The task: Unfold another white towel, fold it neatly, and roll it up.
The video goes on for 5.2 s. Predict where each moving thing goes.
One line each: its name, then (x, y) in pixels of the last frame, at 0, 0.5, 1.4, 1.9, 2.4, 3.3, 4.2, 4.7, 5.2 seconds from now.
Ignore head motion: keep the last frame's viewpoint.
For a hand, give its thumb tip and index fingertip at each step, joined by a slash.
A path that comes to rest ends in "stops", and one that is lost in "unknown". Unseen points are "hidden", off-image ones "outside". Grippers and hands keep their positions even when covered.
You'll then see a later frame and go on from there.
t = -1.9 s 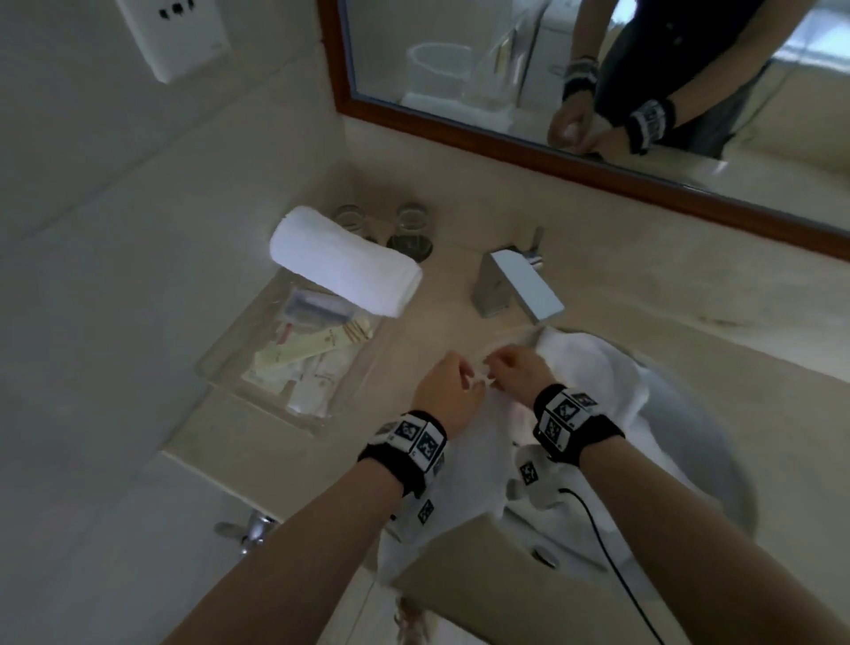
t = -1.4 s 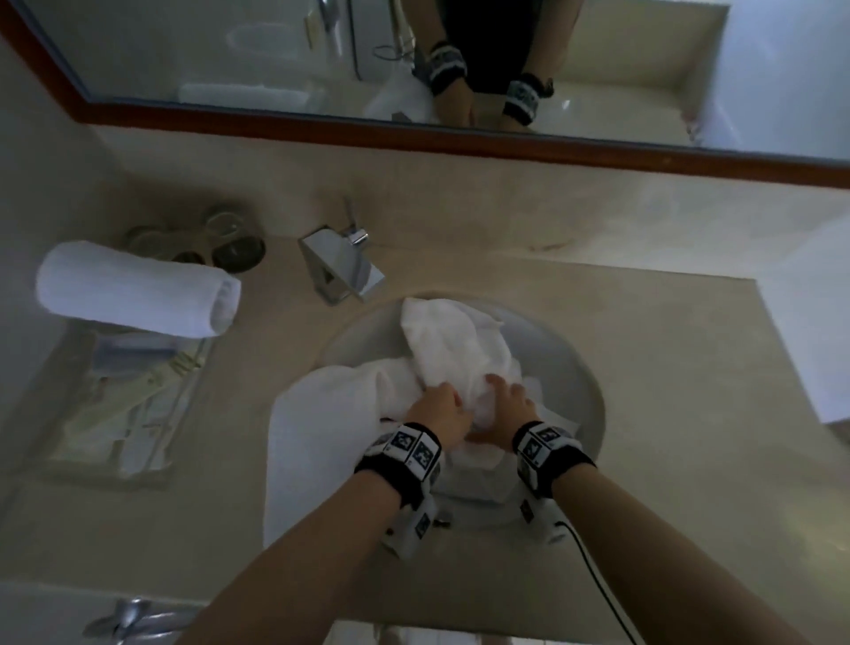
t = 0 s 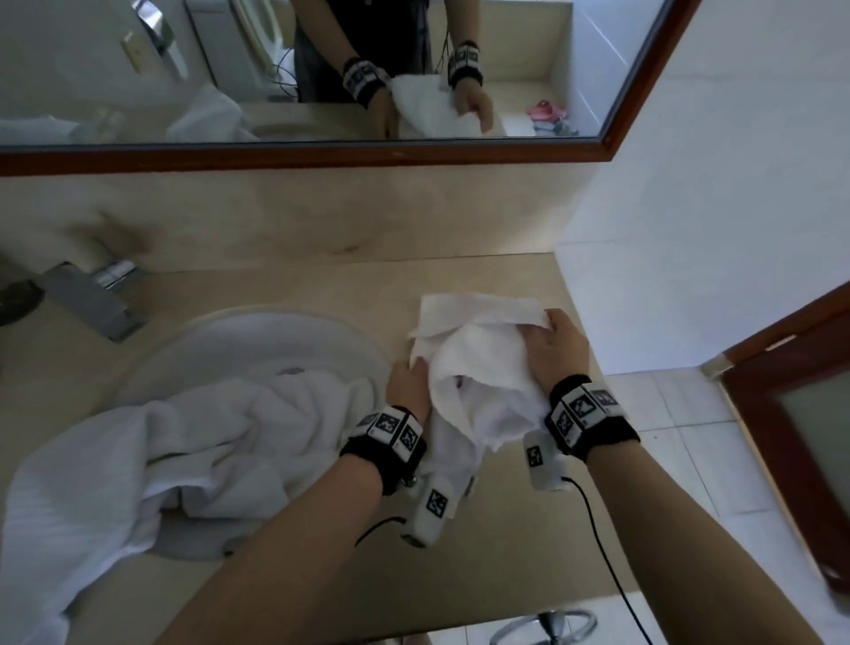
white hand towel with red flower logo: (478, 372) (471, 392) (478, 434) (477, 424) (486, 383) (488, 395) (477, 383) (477, 395) (482, 416)
left hand: (420, 363)/(428, 380) (423, 404)/(415, 402) (457, 376)/(427, 347) (420, 367)/(419, 351) (444, 305)/(430, 296) (476, 399)/(463, 330) (449, 386)/(438, 322) (490, 401)/(477, 406) (472, 433)/(494, 426)
right hand: (529, 317)/(535, 323) (526, 326)/(524, 333) (496, 369)/(490, 372) (487, 362)/(487, 373) (495, 307)/(510, 319) (536, 324)/(543, 321) (518, 381)/(517, 318) (504, 390)/(500, 360) (527, 447)/(497, 381)

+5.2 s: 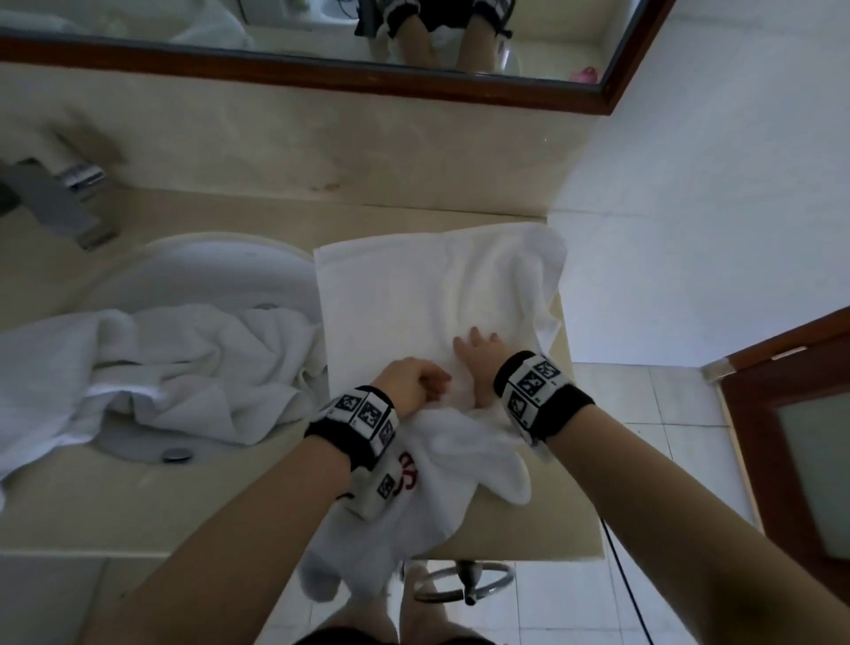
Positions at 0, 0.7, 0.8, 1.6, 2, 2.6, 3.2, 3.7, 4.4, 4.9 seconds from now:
white hand towel with red flower logo: (432, 372) (435, 415) (438, 413) (448, 434) (445, 440) (453, 439) (440, 406) (435, 395) stops
left hand: (417, 387)/(442, 384) (413, 465)/(408, 385) (408, 463)/(413, 393) (428, 512)/(430, 443) (389, 481)/(373, 415) (438, 505)/(406, 398) (436, 376)/(429, 311) (430, 341)/(430, 273) (419, 339)/(423, 295) (408, 330)/(411, 293)
right hand: (474, 410)/(458, 342) (480, 445)/(499, 415) (492, 461)/(510, 424) (473, 471)/(470, 412) (468, 502)/(487, 397) (458, 493)/(463, 377) (442, 348)/(460, 302) (456, 295)/(477, 267) (539, 320)/(557, 335) (574, 318)/(573, 346)

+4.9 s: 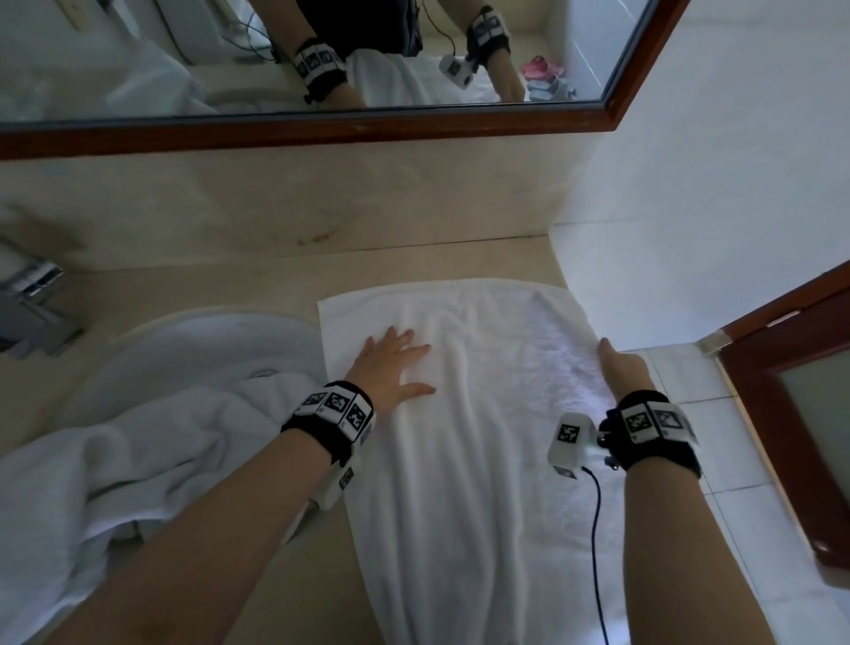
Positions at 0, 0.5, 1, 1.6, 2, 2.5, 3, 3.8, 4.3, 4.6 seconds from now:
white hand towel with red flower logo: (478, 452) (435, 445) (414, 395) (393, 416) (392, 438) (405, 420) (458, 388) (460, 441) (470, 465) (467, 472)
left hand: (432, 384)/(426, 340) (416, 388)/(406, 348) (349, 332)/(350, 369) (308, 334)/(303, 332) (326, 354)/(308, 322) (340, 344)/(343, 319) (405, 297)/(398, 274) (462, 473)/(436, 395) (458, 494)/(392, 434) (423, 543)/(396, 514)
right hand: (604, 343)/(605, 369) (499, 277)/(492, 293) (344, 370)/(348, 357) (350, 517)/(339, 450) (403, 381)/(406, 342) (447, 319)/(456, 334) (503, 281)/(525, 256) (453, 501)/(467, 402) (472, 528)/(469, 461) (464, 541)/(471, 451)

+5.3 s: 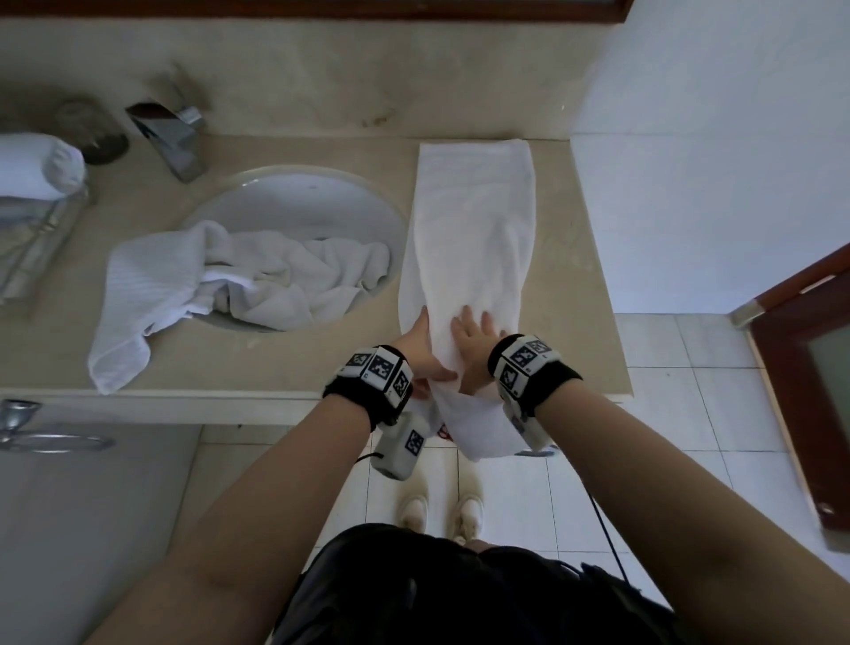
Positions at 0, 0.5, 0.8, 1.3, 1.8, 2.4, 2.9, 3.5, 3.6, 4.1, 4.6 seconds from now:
white hand towel with red flower logo: (469, 286) (466, 293) (465, 293) (464, 299) (468, 292) (472, 304) (478, 303) (480, 301) (482, 302) (477, 305) (472, 298)
left hand: (458, 377)/(436, 318) (405, 424)/(427, 369) (399, 423)/(419, 358) (437, 395)/(432, 372) (415, 325)/(406, 333) (408, 335)/(403, 344) (406, 332)/(398, 344) (451, 314)/(443, 340) (447, 321)/(461, 344) (421, 328)/(408, 349) (459, 336)/(447, 290)
right hand: (458, 393)/(457, 317) (440, 414)/(446, 318) (484, 420)/(450, 324) (499, 322)/(515, 310) (508, 319)/(511, 332) (508, 315)/(516, 346) (526, 323)/(534, 345) (524, 335)/(528, 346) (524, 336)/(527, 346) (532, 325)/(544, 341) (483, 338)/(495, 294)

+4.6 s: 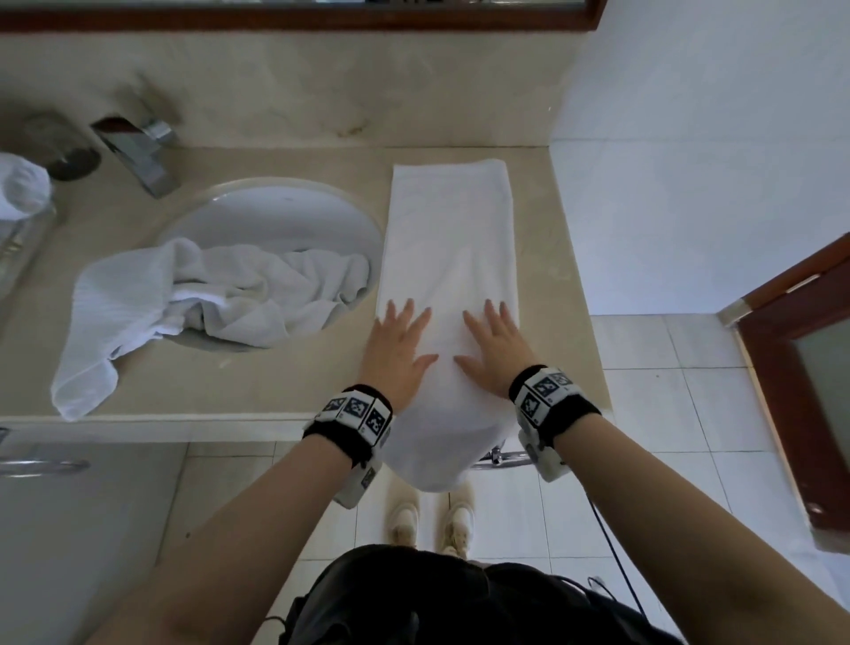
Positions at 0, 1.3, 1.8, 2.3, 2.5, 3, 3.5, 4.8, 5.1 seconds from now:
white hand towel with red flower logo: (448, 313) (450, 283) (451, 282) (451, 292) (450, 288) (450, 304) (446, 299) (444, 311) (446, 304)
left hand: (434, 352)/(421, 305) (411, 173)/(422, 160) (411, 177)/(416, 176) (421, 186)/(424, 173) (416, 186)/(417, 181) (417, 197)/(419, 191) (402, 205)/(414, 194) (417, 224)/(427, 213) (425, 217)/(426, 202)
right hand: (459, 353)/(471, 307) (494, 173)/(487, 161) (494, 174)/(491, 175) (482, 185)/(487, 171) (486, 181)/(485, 179) (485, 203)/(490, 197) (491, 203)/(489, 196) (478, 225)/(483, 214) (474, 217)/(487, 202)

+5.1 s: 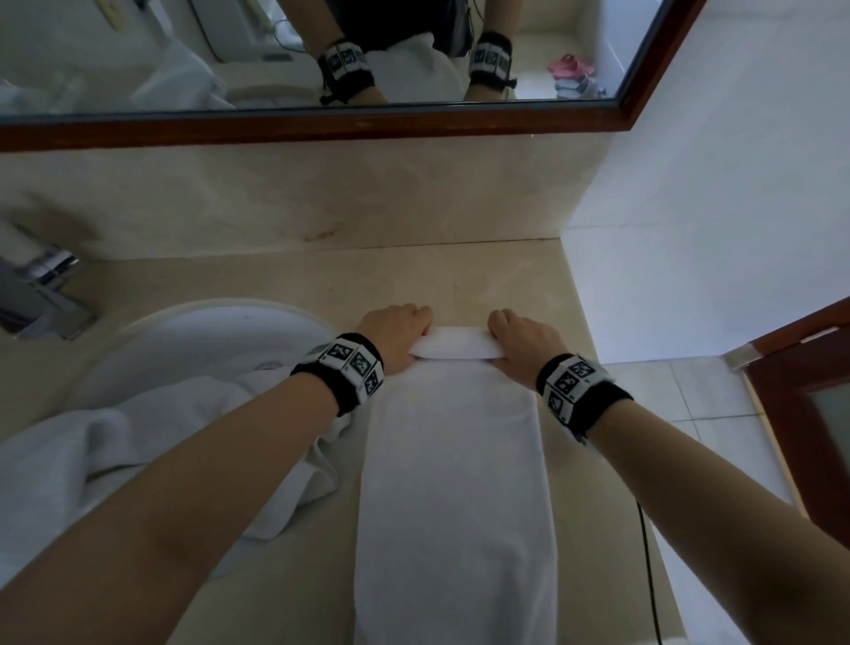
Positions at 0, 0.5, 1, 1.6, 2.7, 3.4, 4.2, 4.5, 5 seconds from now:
white hand towel with red flower logo: (456, 476) (457, 487) (461, 497) (454, 495) (450, 464) (441, 485) (450, 478) (457, 483) (457, 479)
left hand: (421, 353)/(420, 331) (417, 371)/(422, 343) (421, 372)/(422, 333) (425, 396)/(422, 367) (454, 515)/(450, 490) (532, 611)/(503, 536) (561, 558)/(553, 495) (590, 607)/(559, 578) (409, 388)/(409, 344)
right hand: (483, 354)/(497, 331) (489, 372)/(498, 341) (499, 379)/(495, 338) (496, 386)/(496, 357) (476, 422)/(485, 361) (476, 425)/(480, 365) (482, 411)/(480, 365) (486, 400)/(478, 365) (483, 400)/(481, 359)

